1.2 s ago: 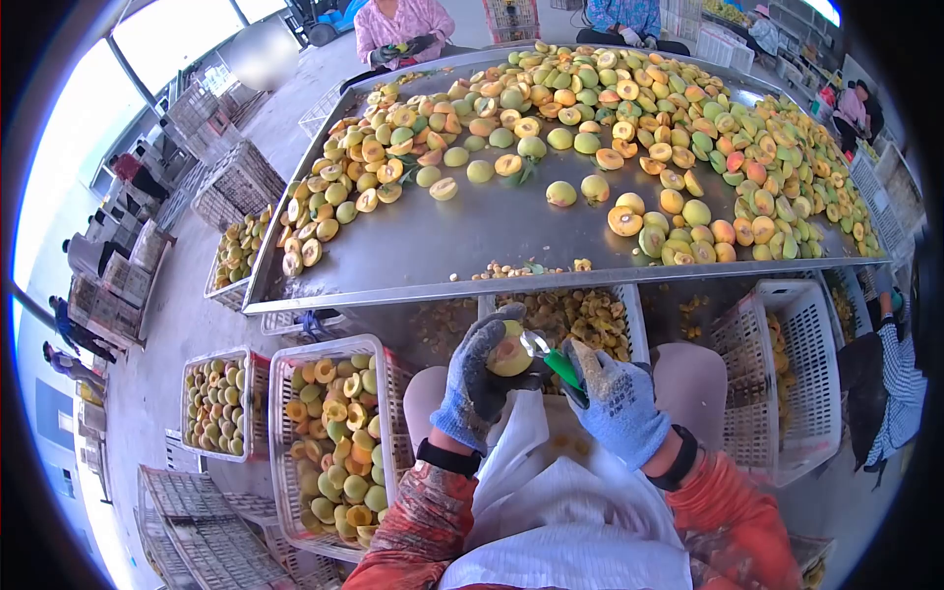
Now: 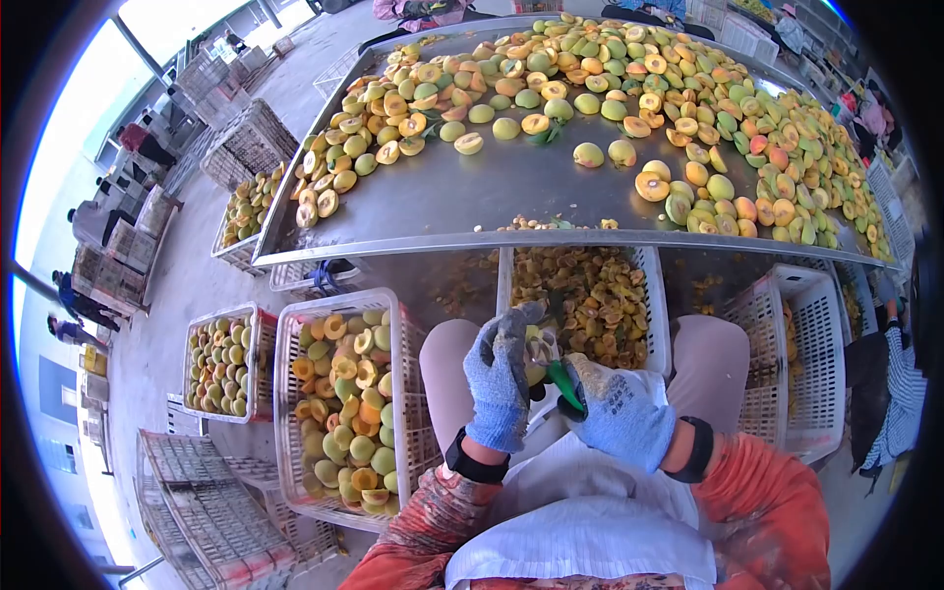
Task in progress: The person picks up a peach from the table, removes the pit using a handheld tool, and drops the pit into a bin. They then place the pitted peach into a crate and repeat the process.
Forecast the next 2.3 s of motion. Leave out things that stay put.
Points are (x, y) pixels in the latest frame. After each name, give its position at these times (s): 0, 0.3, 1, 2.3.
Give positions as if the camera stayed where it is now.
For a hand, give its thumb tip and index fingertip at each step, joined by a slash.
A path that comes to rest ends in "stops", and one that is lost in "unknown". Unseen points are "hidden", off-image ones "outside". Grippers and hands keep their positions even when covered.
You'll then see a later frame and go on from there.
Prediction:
green-handled pitting tool: (562, 379) (553, 381) (560, 354) (537, 347)
left hand: (512, 317)/(530, 312) (508, 327)/(516, 311) (543, 328)/(523, 296) (506, 269)/(502, 253)
right hand: (571, 403)/(573, 355) (552, 417)/(562, 363) (569, 375)/(566, 337) (522, 393)/(523, 354)

